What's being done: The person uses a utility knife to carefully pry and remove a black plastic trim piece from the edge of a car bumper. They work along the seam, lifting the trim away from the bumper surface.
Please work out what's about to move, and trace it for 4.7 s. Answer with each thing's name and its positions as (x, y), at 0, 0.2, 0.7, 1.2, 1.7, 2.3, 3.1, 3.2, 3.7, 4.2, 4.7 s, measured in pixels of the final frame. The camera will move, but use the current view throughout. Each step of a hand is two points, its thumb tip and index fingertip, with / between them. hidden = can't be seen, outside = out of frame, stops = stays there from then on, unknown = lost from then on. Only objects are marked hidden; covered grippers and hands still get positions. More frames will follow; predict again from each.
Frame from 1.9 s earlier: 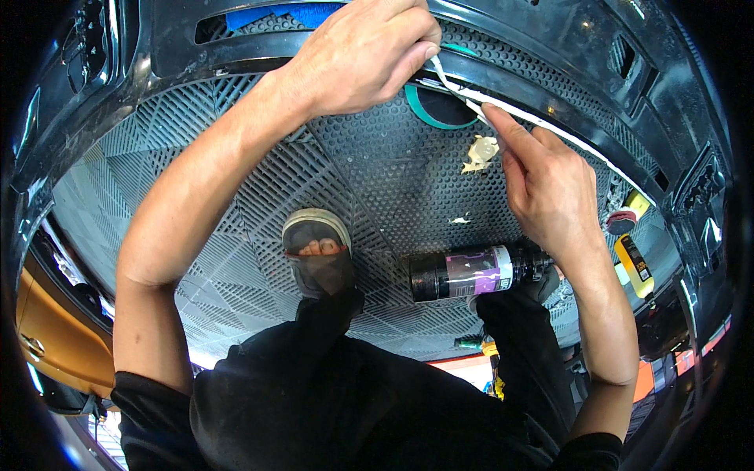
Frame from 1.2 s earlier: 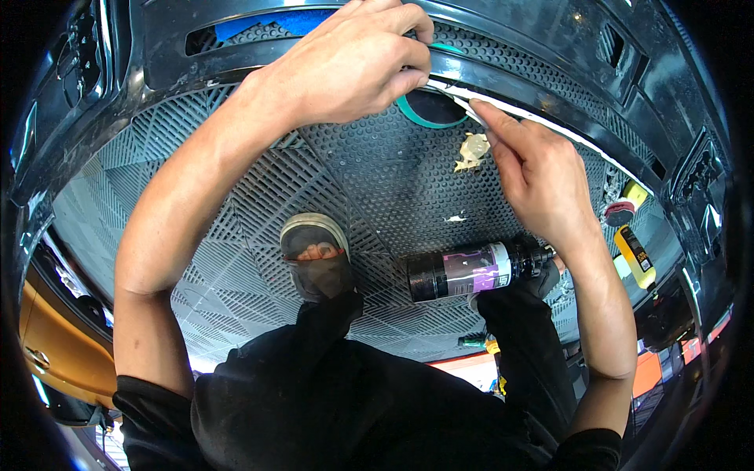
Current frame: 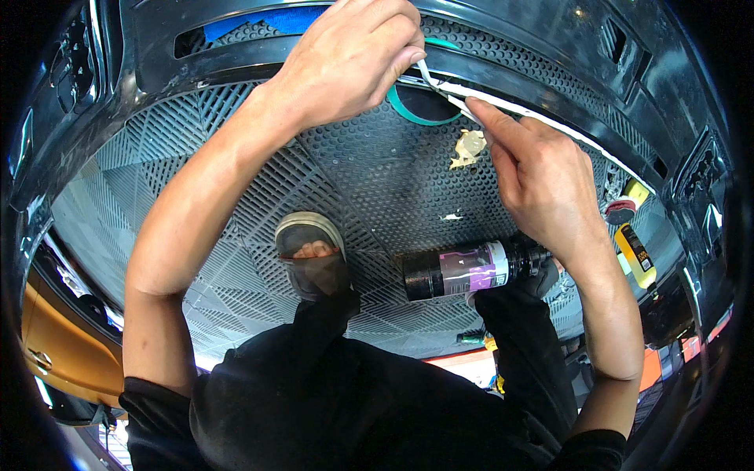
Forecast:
silver utility knife: (464, 108) (471, 110) (463, 105) (473, 108) (527, 149) (544, 140) (584, 174) (602, 183) (631, 220) (640, 242) (627, 228)
white tape strip: (536, 117) (536, 116) (534, 112) (528, 110) (542, 119) (544, 120) (555, 143) stops
left hand: (420, 54)/(416, 48) (419, 54)/(415, 46) (421, 50)/(419, 39) (415, 49)/(412, 39) (424, 62)/(428, 50) (424, 60)/(432, 54) (430, 110)/(471, 72) (440, 129)/(480, 89) (557, 55)/(565, 35) unknown
right hand: (504, 143)/(478, 101) (514, 148)/(487, 105) (506, 140)/(477, 99) (520, 141)/(491, 100) (537, 169)/(527, 136) (550, 160)/(544, 136) (583, 180)/(575, 166) (601, 185)/(590, 169) (645, 205)/(638, 188) (656, 234)/(650, 216) (646, 215)/(637, 204)

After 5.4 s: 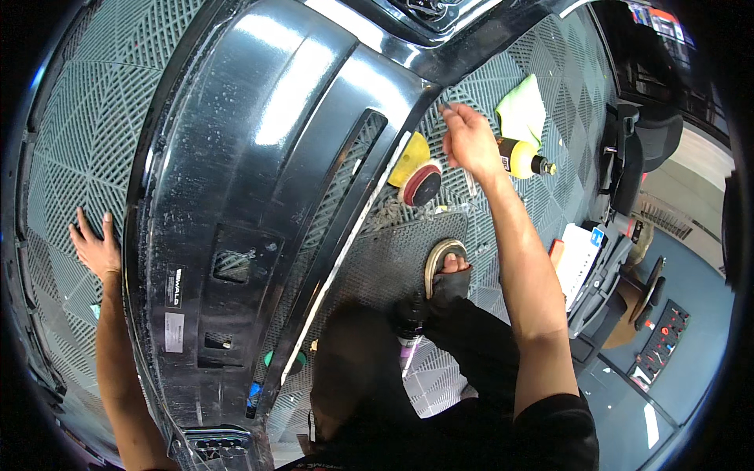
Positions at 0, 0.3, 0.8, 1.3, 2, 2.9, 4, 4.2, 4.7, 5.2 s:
silver utility knife: (461, 153) (463, 143) (455, 153) (452, 158) (439, 174) (431, 187) (420, 171) (422, 175) (435, 185) (445, 189)
right hand: (445, 113)/(440, 114) (445, 104)/(442, 107) (429, 120)/(430, 126) (429, 125)/(429, 138) (423, 136)/(425, 147) (416, 147)/(419, 159) (411, 135)/(407, 145) (408, 133)/(405, 143) (427, 141)/(405, 147) (444, 146)/(416, 150)

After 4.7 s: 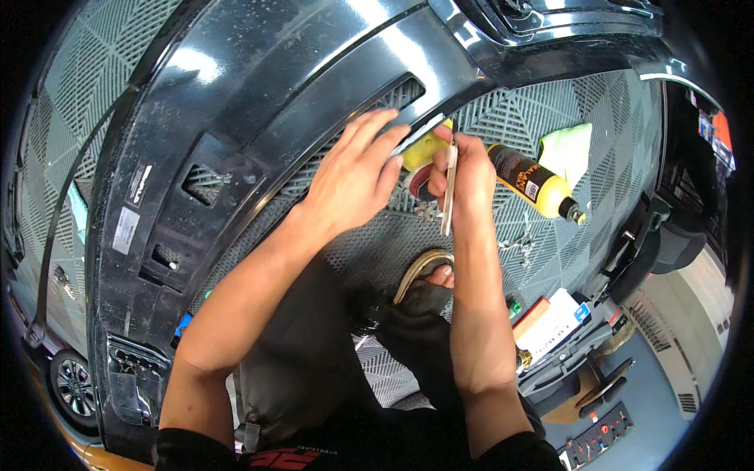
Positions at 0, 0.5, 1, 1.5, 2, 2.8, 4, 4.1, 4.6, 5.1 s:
silver utility knife: (450, 185) (459, 192) (457, 197) (424, 212) (436, 209) (383, 236) (371, 221) (356, 221) (274, 287) (242, 340)
left hand: (396, 162)/(403, 127) (422, 163)/(437, 119) (392, 197)/(405, 146) (355, 236)/(359, 186) (356, 269)/(350, 211) (354, 277)/(334, 215) (319, 230)/(318, 215) (306, 239)/(302, 220) (112, 292)/(110, 281) (78, 262)/(77, 260)
right hand: (460, 134)/(435, 132) (475, 147)/(444, 139) (475, 146)/(450, 136) (436, 168)/(403, 173) (441, 169)/(414, 173) (379, 202)/(354, 218) (356, 228)/(355, 211) (348, 234)/(341, 210) (271, 302)/(274, 270) (240, 360)/(258, 335)

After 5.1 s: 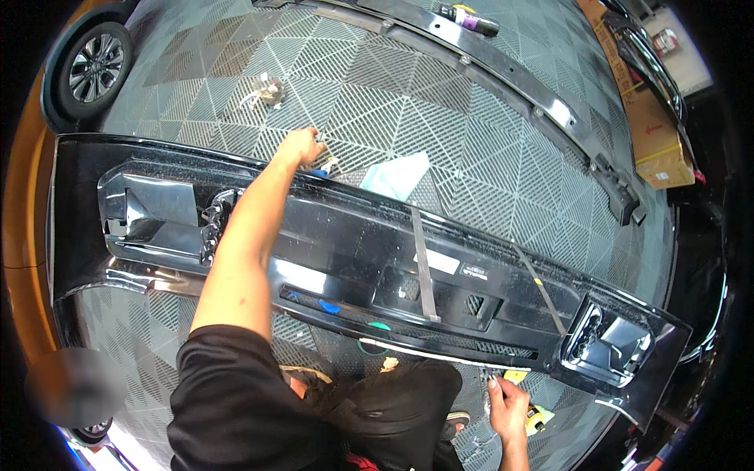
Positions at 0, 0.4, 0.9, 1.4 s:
silver utility knife: (490, 379) (552, 302) (398, 80) (327, 84)
left hand: (325, 146)/(314, 135) (344, 139)/(338, 111) (341, 146)/(340, 118) (343, 146)/(342, 121)
right hand: (492, 384)/(494, 382) (549, 296)/(545, 306) (395, 86)/(397, 80) (321, 83)/(329, 88)

